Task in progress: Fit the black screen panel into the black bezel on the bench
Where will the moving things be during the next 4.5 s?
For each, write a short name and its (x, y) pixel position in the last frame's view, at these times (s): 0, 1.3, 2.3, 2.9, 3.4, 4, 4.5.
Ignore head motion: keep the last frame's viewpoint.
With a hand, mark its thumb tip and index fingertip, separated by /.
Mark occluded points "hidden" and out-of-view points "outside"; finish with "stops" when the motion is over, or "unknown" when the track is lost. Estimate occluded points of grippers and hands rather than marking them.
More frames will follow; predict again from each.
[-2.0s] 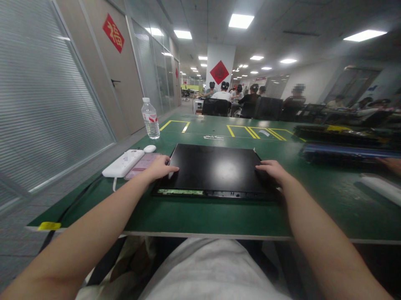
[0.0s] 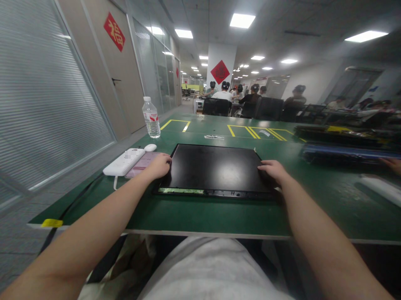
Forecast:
left hand: (168, 166)/(175, 165) (178, 181)/(180, 165) (169, 185)/(179, 165) (174, 170)/(175, 161) (168, 166)/(174, 164) stops
right hand: (258, 167)/(257, 162) (263, 172)/(263, 172) (261, 172)/(261, 168) (269, 173)/(261, 168) (268, 173)/(260, 167) stops

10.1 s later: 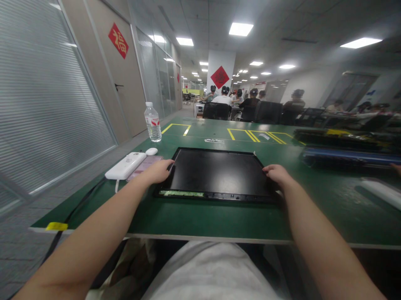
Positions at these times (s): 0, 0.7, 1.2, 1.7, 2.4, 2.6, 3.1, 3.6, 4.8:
left hand: (166, 170)/(175, 164) (166, 171)/(175, 169) (166, 171)/(175, 169) (168, 172)/(176, 168) (171, 166)/(171, 153) (170, 164)/(171, 153) (176, 161)/(169, 153) (174, 165)/(179, 157) (181, 156)/(177, 152)
right hand: (268, 177)/(261, 171) (267, 177)/(261, 171) (267, 176)/(261, 171) (267, 176)/(261, 171) (267, 175)/(261, 171) (267, 175)/(261, 171) (268, 176)/(261, 171) (266, 176)/(261, 171) (261, 166)/(262, 165)

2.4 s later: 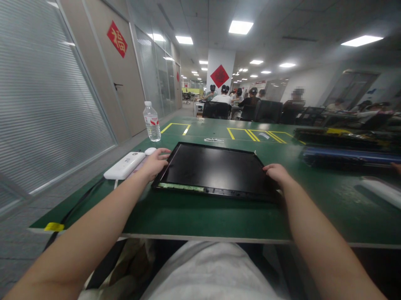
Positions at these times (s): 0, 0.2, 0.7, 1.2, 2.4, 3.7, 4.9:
black screen panel: (216, 167) (215, 167) (215, 166) (215, 168) (216, 163) (285, 156) (281, 159)
left hand: (171, 166)/(171, 153) (170, 164)/(170, 152) (175, 161)/(169, 152) (173, 165)/(179, 157) (180, 156)/(177, 151) (180, 174)/(184, 168) (184, 175)/(185, 170)
right hand: (266, 174)/(261, 170) (267, 174)/(261, 170) (267, 175)/(261, 170) (266, 175)/(261, 171) (261, 165)/(261, 165) (303, 159)/(313, 159) (291, 169)/(297, 166)

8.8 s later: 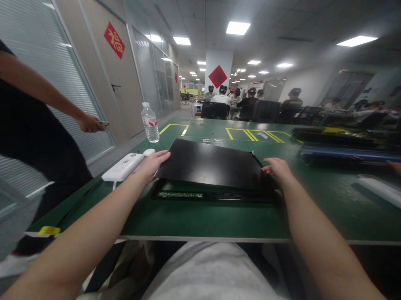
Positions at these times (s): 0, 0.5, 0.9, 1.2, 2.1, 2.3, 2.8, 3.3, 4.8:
left hand: (174, 154)/(173, 152) (172, 154)/(174, 150) (172, 156)/(175, 147) (173, 158)/(172, 151) (175, 158)/(171, 153) (176, 160)/(172, 155) (178, 162)/(172, 156) (179, 163)/(173, 158) (180, 165)/(174, 159)

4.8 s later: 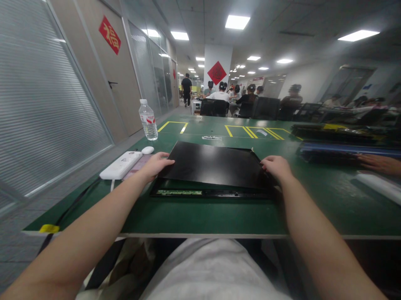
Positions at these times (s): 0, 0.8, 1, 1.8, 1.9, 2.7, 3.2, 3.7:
right hand: (262, 163)/(260, 164) (263, 163)/(261, 163) (263, 163)/(261, 163) (263, 163)/(261, 163) (263, 163)/(261, 163) (262, 168)/(260, 169) (266, 172)/(259, 168) (265, 172)/(259, 168)

